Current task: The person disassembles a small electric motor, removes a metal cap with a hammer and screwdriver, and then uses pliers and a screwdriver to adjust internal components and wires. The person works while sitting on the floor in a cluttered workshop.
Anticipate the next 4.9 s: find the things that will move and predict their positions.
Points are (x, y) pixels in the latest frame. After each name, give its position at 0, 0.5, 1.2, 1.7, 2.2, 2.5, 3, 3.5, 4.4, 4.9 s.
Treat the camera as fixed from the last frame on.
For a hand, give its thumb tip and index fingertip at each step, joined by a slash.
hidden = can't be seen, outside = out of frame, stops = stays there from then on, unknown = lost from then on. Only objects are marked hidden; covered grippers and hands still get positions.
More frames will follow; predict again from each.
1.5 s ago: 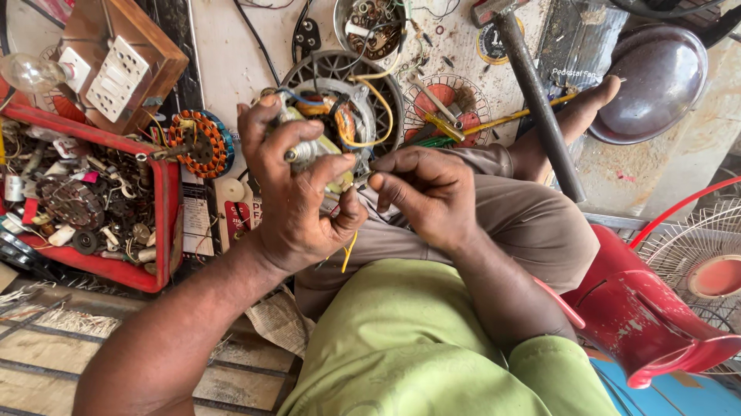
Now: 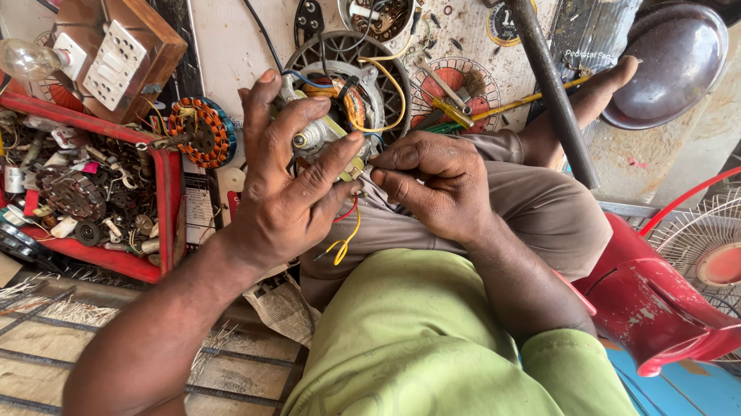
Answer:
small electric motor with copper windings, wires and black base: (331, 113) (330, 116) (330, 116) (333, 112) (343, 83) (344, 30) (342, 36) (347, 95) (380, 71) outside
left hand: (358, 182)/(363, 145) (354, 172)/(360, 132) (352, 166)/(364, 125) (357, 172)/(359, 118) (366, 143)/(309, 0) (403, 72)/outside (400, 66)/outside (397, 130)/(308, 34) (310, 41)/(333, 12) outside
right hand: (380, 176)/(380, 172) (375, 178)/(379, 169) (381, 172)/(374, 160) (392, 152)/(390, 134) (384, 123)/(379, 56) (384, 66)/(355, 14) (386, 76)/(354, 17) (429, 38)/outside (442, 44)/(404, 44) outside

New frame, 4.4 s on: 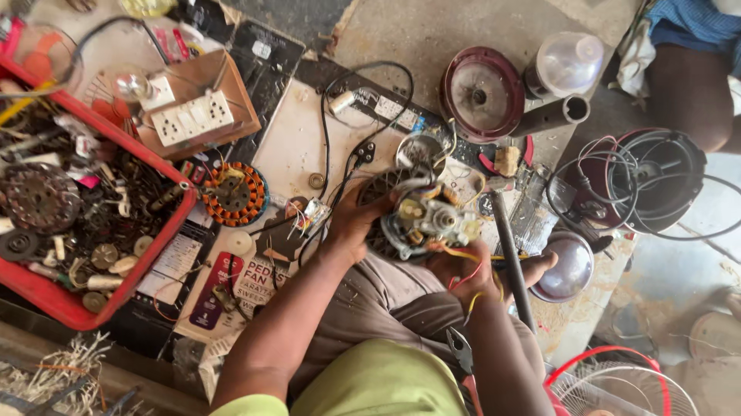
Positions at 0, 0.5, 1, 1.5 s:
small electric motor with copper windings, wires and black base: (417, 216) (441, 154) stops
left hand: (399, 188)/(402, 172) (413, 130)/(397, 114) (378, 36)/(385, 55) (232, 59)/(244, 56)
right hand: (458, 215)/(429, 204) (478, 128)/(438, 124) (502, 178)/(474, 168) (578, 277)/(554, 250)

